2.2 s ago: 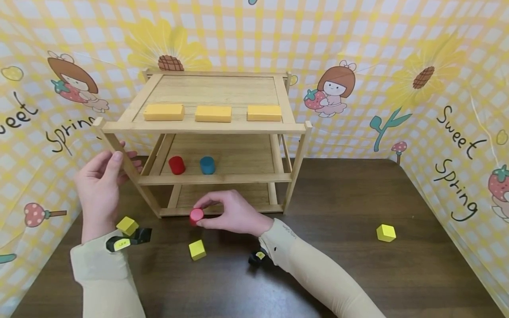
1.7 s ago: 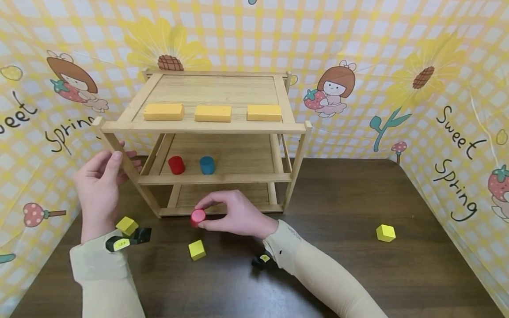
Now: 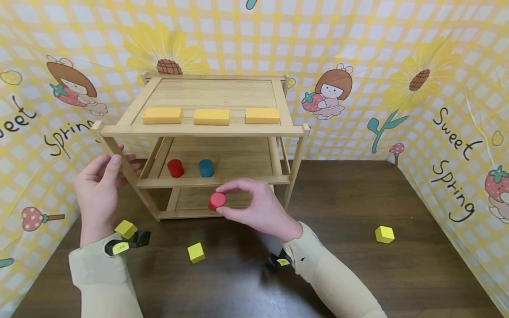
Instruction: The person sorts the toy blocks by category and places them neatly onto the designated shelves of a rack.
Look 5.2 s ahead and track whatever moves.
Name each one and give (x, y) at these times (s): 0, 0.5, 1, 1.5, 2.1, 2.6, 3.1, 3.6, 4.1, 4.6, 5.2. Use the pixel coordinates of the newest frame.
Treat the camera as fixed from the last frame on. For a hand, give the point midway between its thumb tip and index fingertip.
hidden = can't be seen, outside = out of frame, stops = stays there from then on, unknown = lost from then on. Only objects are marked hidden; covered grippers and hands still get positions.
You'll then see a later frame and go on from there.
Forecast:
red cylinder block: (217, 201) (228, 192) (239, 184) (243, 175) (245, 168) stops
right hand: (209, 201) (219, 193) (230, 184) (234, 174) (237, 167) (236, 165) (237, 162) (239, 164) (247, 176) (272, 183) (318, 172)

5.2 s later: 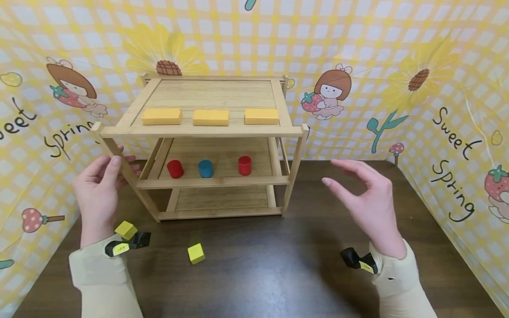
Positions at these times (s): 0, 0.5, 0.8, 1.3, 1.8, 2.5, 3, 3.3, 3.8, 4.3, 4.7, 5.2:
yellow cube block: (384, 234) (384, 234) (384, 234) (384, 234) (384, 234) (384, 234) (384, 234) (384, 234) (375, 226) (373, 226) (373, 223) (367, 215)
right hand: (318, 172) (343, 167) (354, 168) (362, 177) (370, 186) (371, 212) (373, 226) (371, 230) (361, 225) (363, 226) (362, 224) (356, 215)

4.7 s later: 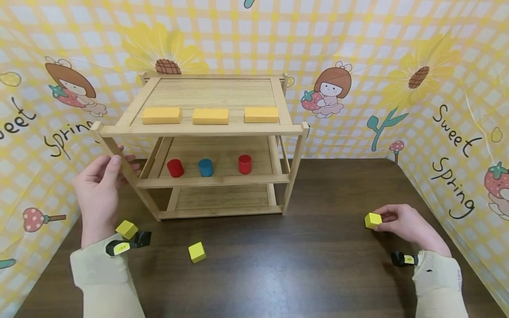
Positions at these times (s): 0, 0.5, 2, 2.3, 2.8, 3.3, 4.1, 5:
yellow cube block: (373, 221) (368, 213) (344, 200) (341, 200) (332, 202) (318, 206) (294, 217) (268, 227)
right hand: (363, 222) (357, 213) (335, 201) (332, 201) (323, 203) (310, 208) (286, 219) (260, 228)

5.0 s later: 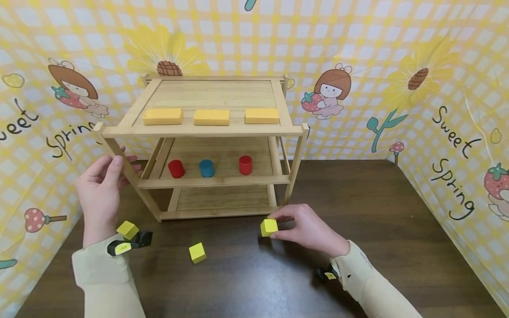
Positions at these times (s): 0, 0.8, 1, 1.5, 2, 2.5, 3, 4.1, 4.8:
yellow cube block: (269, 228) (237, 239) (231, 235) (216, 227) (205, 223) (199, 218) (193, 212) (194, 202) (195, 202)
right hand: (261, 229) (229, 238) (222, 234) (209, 225) (200, 222) (194, 216) (188, 210) (190, 200) (193, 200)

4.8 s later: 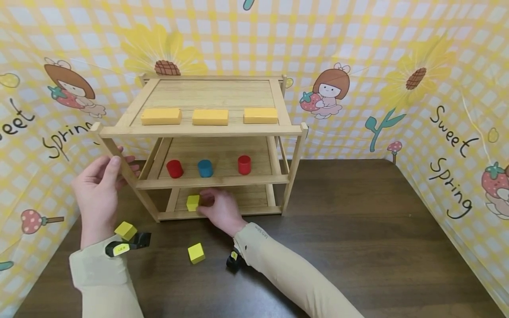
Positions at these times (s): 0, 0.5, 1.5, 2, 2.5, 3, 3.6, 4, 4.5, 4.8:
left hand: (117, 156) (117, 156) (117, 155) (116, 155) (117, 155) (117, 155) (116, 154) (106, 156) (104, 171) (107, 184)
right hand: (192, 200) (190, 202) (202, 210) (248, 187) (300, 143) (286, 139) (286, 143) stops

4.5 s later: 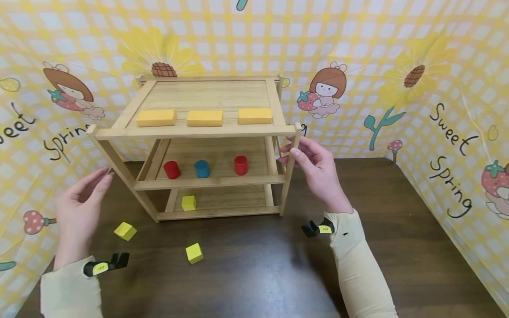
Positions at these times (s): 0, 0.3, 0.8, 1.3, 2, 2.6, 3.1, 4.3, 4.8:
yellow cube block: (125, 231) (125, 231) (125, 231) (125, 230) (129, 226) (138, 221) (148, 222) (172, 220) (184, 217)
left hand: (102, 172) (106, 185) (124, 213) (122, 222) (124, 222) (132, 220) (144, 221) (167, 218) (177, 217)

